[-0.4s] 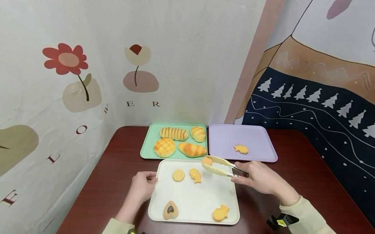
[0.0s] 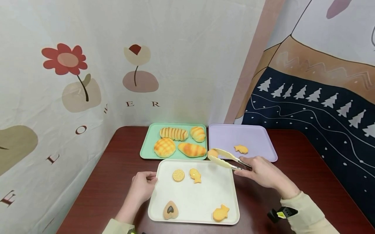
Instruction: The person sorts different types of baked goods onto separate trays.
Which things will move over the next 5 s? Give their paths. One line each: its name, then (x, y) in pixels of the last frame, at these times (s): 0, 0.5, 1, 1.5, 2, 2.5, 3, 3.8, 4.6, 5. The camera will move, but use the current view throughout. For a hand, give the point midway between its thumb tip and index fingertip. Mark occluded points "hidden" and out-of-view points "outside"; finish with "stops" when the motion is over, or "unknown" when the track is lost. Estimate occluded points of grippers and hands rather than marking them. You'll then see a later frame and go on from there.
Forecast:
yellow-tipped metal tongs: (229, 160) (233, 153) (235, 151) (236, 151) (236, 152) (238, 152) (230, 157) (215, 177) (210, 183) (210, 183)
small round orange cookie: (213, 153) (219, 146) (222, 143) (224, 145) stops
right hand: (232, 166) (235, 159) (237, 156) (237, 158) (238, 158) (238, 157) (233, 164) (218, 185) (211, 192) (213, 193)

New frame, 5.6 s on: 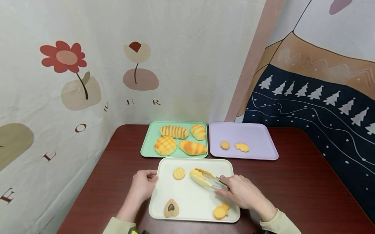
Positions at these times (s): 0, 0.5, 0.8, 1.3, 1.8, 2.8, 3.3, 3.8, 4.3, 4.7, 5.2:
yellow-tipped metal tongs: (211, 181) (211, 177) (213, 173) (222, 166) (231, 159) (254, 150) (263, 150) (266, 152) (267, 152) (265, 152) (255, 154)
yellow fish-shaped cookie: (197, 174) (197, 170) (199, 167) (207, 159) (216, 152) (241, 141) (252, 141) (255, 143) stops
right hand: (214, 191) (213, 186) (216, 182) (223, 172) (233, 166) (252, 158) (264, 157) (267, 159) (268, 159) (265, 161) (255, 165)

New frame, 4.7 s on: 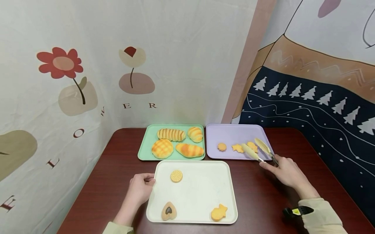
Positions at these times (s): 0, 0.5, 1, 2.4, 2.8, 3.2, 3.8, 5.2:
yellow-tipped metal tongs: (261, 152) (251, 154) (238, 157) (197, 178) (193, 179) (191, 179) (191, 178) (218, 148)
round yellow cracker: (176, 176) (176, 176) (176, 176) (176, 176) (176, 176) (176, 176) (177, 173) (206, 141)
right hand: (262, 161) (252, 165) (239, 166) (199, 182) (195, 185) (194, 187) (194, 184) (220, 155)

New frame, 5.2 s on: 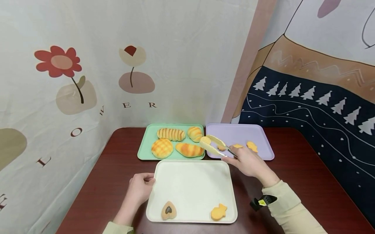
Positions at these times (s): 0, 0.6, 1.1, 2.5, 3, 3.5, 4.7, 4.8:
yellow-tipped metal tongs: (219, 148) (228, 142) (234, 141) (237, 141) (234, 141) (226, 146) (201, 179) (199, 183)
round yellow cracker: (206, 140) (217, 134) (224, 134) (228, 137) stops
right hand: (220, 155) (230, 147) (234, 150) (238, 150) (234, 149) (228, 154) (205, 184) (203, 186)

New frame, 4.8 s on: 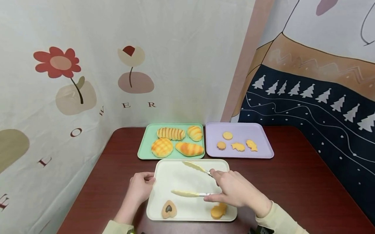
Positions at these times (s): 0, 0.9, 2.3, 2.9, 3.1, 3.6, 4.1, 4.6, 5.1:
yellow-tipped metal tongs: (198, 182) (190, 200) (187, 207) (190, 199) (195, 192) (206, 175) (216, 161) (225, 152) (231, 146)
heart cookie with chocolate center: (169, 209) (169, 209) (169, 208) (172, 201) (176, 192) (187, 172) (198, 158) (207, 148) (214, 141)
right hand: (202, 185) (195, 205) (195, 211) (198, 206) (202, 199) (213, 183) (219, 169) (227, 157) (235, 150)

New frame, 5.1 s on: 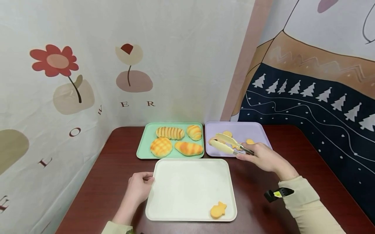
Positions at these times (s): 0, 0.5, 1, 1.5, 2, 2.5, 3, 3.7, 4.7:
yellow-tipped metal tongs: (231, 146) (238, 141) (246, 137) (251, 137) (254, 138) (254, 139) (250, 140) (241, 159) (235, 193)
heart cookie with chocolate center: (214, 140) (223, 135) (233, 132) (240, 131) (244, 133) stops
right hand: (235, 150) (242, 145) (248, 143) (252, 144) (255, 146) (255, 146) (252, 150) (245, 168) (241, 201)

